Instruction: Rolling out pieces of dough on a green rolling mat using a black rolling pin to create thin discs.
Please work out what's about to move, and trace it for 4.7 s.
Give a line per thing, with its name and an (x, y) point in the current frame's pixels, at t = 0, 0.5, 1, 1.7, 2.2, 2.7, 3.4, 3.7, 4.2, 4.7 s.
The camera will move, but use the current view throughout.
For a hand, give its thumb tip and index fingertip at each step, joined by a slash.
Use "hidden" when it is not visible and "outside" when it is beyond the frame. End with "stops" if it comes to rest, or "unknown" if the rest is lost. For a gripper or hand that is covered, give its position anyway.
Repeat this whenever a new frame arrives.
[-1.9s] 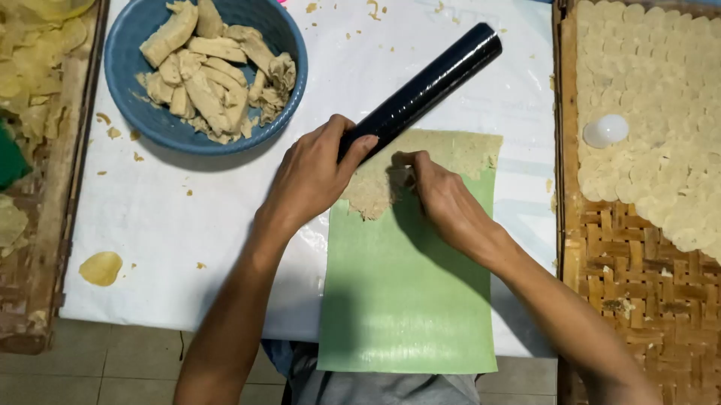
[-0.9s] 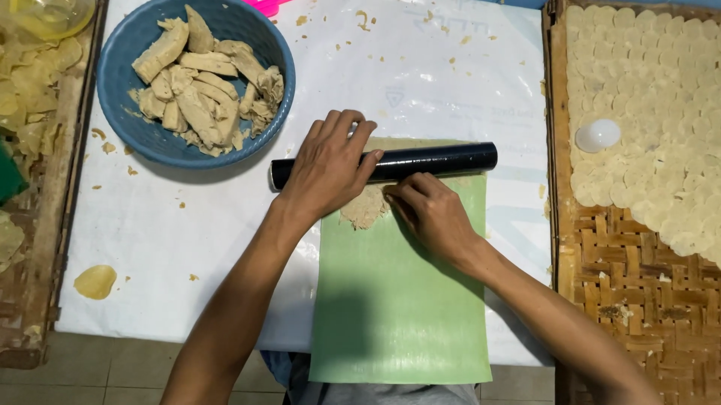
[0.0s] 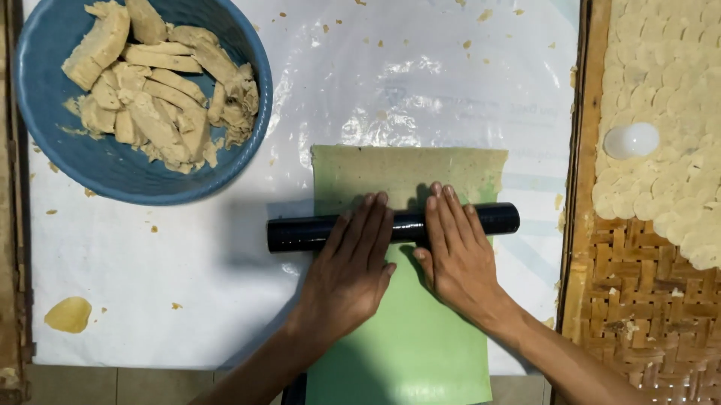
black rolling pin: (393, 227) (399, 219) (392, 196) (407, 269) (428, 176) (423, 219) (409, 246) (431, 173) (429, 195) (431, 211)
light green rolling mat: (403, 278) (403, 278) (403, 278) (403, 278) (408, 218) (417, 230) (412, 227) (399, 240) stops
thin rolled sheet of dough: (400, 180) (400, 180) (400, 180) (400, 180) (441, 134) (440, 144) (422, 146) (413, 148) stops
left hand: (394, 268)/(387, 212) (342, 229)/(351, 198) (359, 148)/(335, 105) (355, 282)/(351, 242) (388, 164)/(371, 111) (399, 218)/(376, 160) (358, 253)/(362, 219) (376, 179)/(385, 150) (399, 203)/(380, 146) (399, 246)/(381, 180)
right hand: (412, 247)/(432, 197) (426, 235)/(422, 196) (395, 162)/(411, 112) (406, 286)/(414, 243) (423, 176)/(434, 143) (415, 224)/(444, 174) (415, 358)/(394, 319) (432, 220)/(433, 181) (414, 188)/(437, 136) (412, 223)/(433, 170)

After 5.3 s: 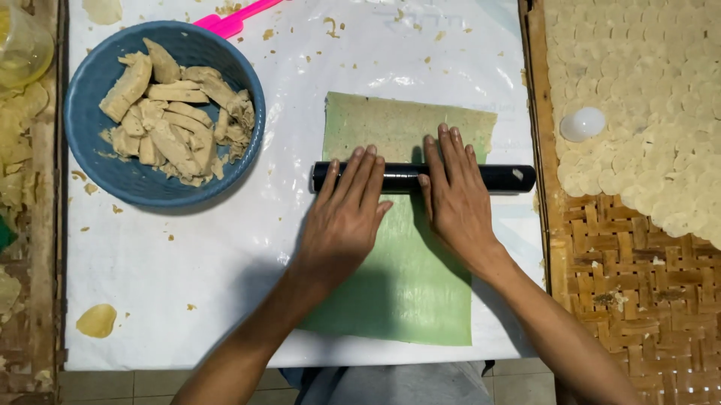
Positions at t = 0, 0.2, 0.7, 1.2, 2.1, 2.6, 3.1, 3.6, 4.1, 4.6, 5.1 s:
black rolling pin: (424, 178) (427, 151) (429, 198) (420, 221) (386, 104) (347, 74) (355, 73) (359, 69) (366, 73) (366, 83) (369, 80)
light green rolling mat: (398, 220) (398, 220) (398, 220) (398, 220) (423, 194) (432, 184) stops
thin rolled sheet of dough: (400, 132) (400, 132) (400, 132) (400, 132) (400, 122) (411, 101) stops
small pinch of dough: hidden hidden hidden hidden hidden hidden hidden hidden (184, 123) (356, 151) (346, 170)
left hand: (392, 199)/(382, 157) (397, 134)/(381, 91) (397, 240)/(382, 189) (384, 196)/(355, 149) (347, 164)/(321, 144) (326, 137)/(301, 118) (337, 134)/(316, 129) (332, 131)/(322, 132) (335, 137)/(325, 138) (323, 127)/(312, 108) (323, 128)/(311, 110)
right hand: (420, 172)/(427, 133) (411, 133)/(426, 94) (417, 235)/(423, 195) (398, 205)/(417, 160) (427, 330)/(437, 267) (248, 89)/(242, 46) (233, 86)/(216, 70) (239, 91)/(237, 83) (246, 100)/(235, 105) (380, 139)/(367, 127) (357, 165)/(355, 158)

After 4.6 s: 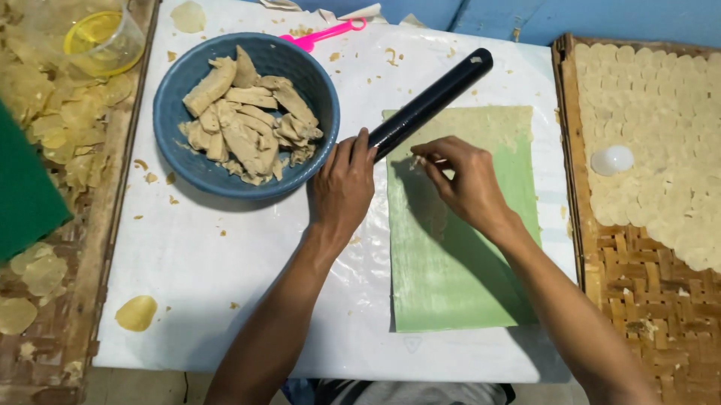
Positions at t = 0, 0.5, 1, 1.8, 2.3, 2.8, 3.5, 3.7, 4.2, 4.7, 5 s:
black rolling pin: (415, 116) (418, 113) (417, 111) (412, 117) (444, 174) (448, 200) (447, 184) (443, 178) (440, 196) (434, 167) (440, 175)
light green rolling mat: (462, 216) (462, 216) (462, 216) (462, 216) (460, 240) stops
thin rolled sheet of dough: (454, 133) (454, 133) (454, 133) (454, 133) (452, 156) (438, 173) stops
small pinch of dough: (417, 161) (399, 181) (397, 177) (406, 198) stops
left hand: (372, 150)/(364, 134) (374, 150)/(364, 135) (374, 148)/(363, 134) (377, 169)/(360, 135) (385, 197)/(389, 163) (395, 215)/(392, 180) (403, 169)/(377, 136) (398, 150)/(374, 114) (389, 222)/(387, 188) (398, 147)/(370, 116) (406, 177)/(380, 140)
right hand: (426, 161)/(415, 150) (398, 186)/(397, 180) (401, 181)/(399, 175) (407, 237)/(398, 211) (438, 375)/(424, 309) (421, 202)/(426, 160) (419, 150)/(423, 112) (424, 131)/(432, 92) (419, 203)/(428, 162) (409, 150)/(416, 115) (411, 178)/(420, 139)

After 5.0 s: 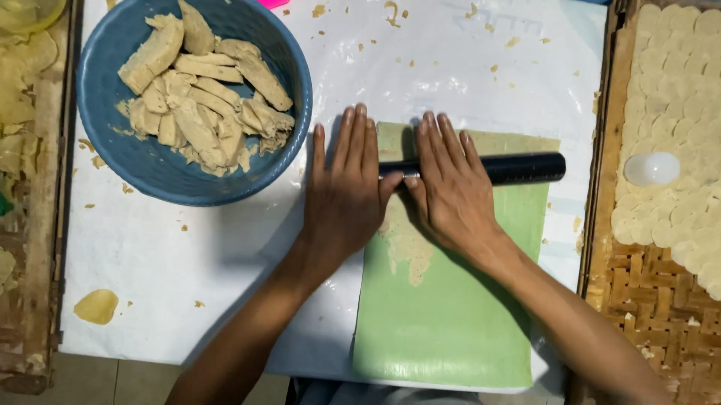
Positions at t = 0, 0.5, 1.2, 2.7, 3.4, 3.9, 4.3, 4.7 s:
black rolling pin: (442, 173) (445, 112) (465, 159) (435, 287) (453, 175) (447, 219) (443, 266) (441, 178)
light green rolling mat: (453, 254) (453, 254) (453, 254) (454, 242) (458, 211) stops
thin rolled sheet of dough: (419, 199) (419, 199) (419, 199) (441, 177) (442, 154) stops
left hand: (401, 173)/(371, 123) (385, 113)/(374, 81) (391, 181)/(384, 146) (380, 304)/(363, 260) (389, 156)/(390, 135) (409, 215)/(380, 155) (388, 293)/(374, 256) (377, 181)/(378, 147)
right hand: (405, 176)/(423, 122) (411, 45)/outside (440, 118)/(452, 89) (406, 367)/(402, 321) (442, 112)/(457, 77) (423, 218)/(455, 163) (419, 330)/(423, 286) (390, 266)/(385, 227)

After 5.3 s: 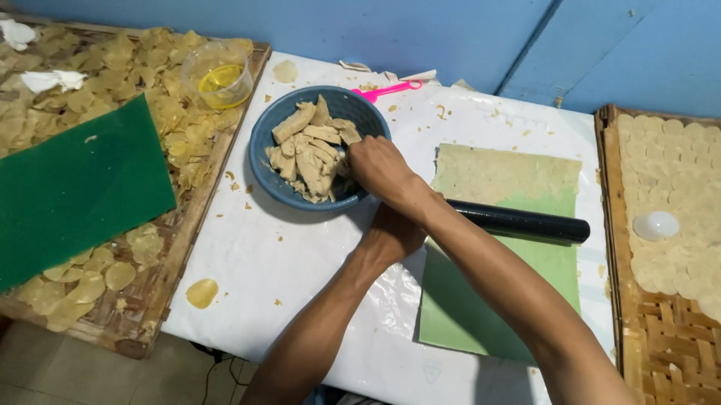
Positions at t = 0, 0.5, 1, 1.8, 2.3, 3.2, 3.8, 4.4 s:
black rolling pin: (492, 218) (490, 217) (493, 214) (511, 178) (501, 159) (505, 236) (492, 235) (489, 232)
small pinch of dough: hidden hidden hidden (407, 140) (455, 250) (468, 260) stops
left hand: (427, 202)/(432, 192) (428, 204)/(429, 195) (431, 202)/(429, 194) (430, 213)/(421, 191) (436, 203)/(417, 178) (443, 247)/(443, 214) (449, 231)/(442, 203) (452, 215)/(440, 185)
right hand: (356, 160)/(360, 168) (346, 165)/(349, 160) (352, 153)/(359, 156) (407, 143)/(413, 129) (463, 260)/(457, 249) (445, 354)/(443, 318) (474, 206)/(486, 176) (476, 198)/(489, 166)

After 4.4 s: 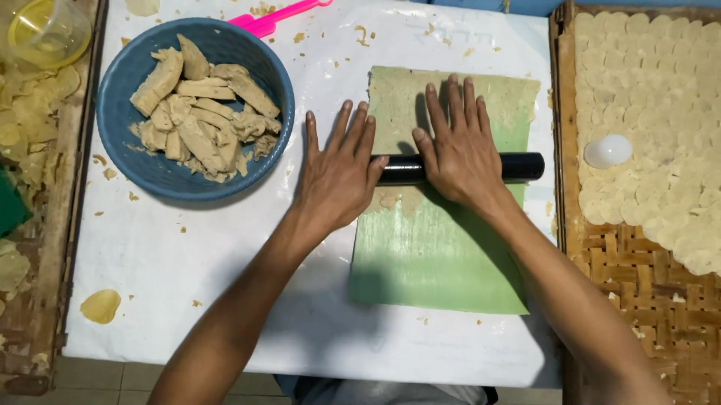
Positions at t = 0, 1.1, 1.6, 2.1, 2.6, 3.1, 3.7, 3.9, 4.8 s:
black rolling pin: (433, 169) (432, 214) (435, 249) (436, 229) (452, 257) stops
left hand: (387, 157)/(371, 120) (406, 234)/(378, 184) (398, 296)/(378, 249) (391, 255)/(374, 225) (406, 285)/(393, 277) stops
right hand: (414, 131)/(427, 88) (435, 227)/(448, 182) (443, 276)/(451, 245) (418, 221)/(422, 206) (367, 172)/(366, 145) (366, 139)/(366, 113) (364, 219)/(355, 192) (375, 153)/(366, 116) (409, 203)/(404, 195)

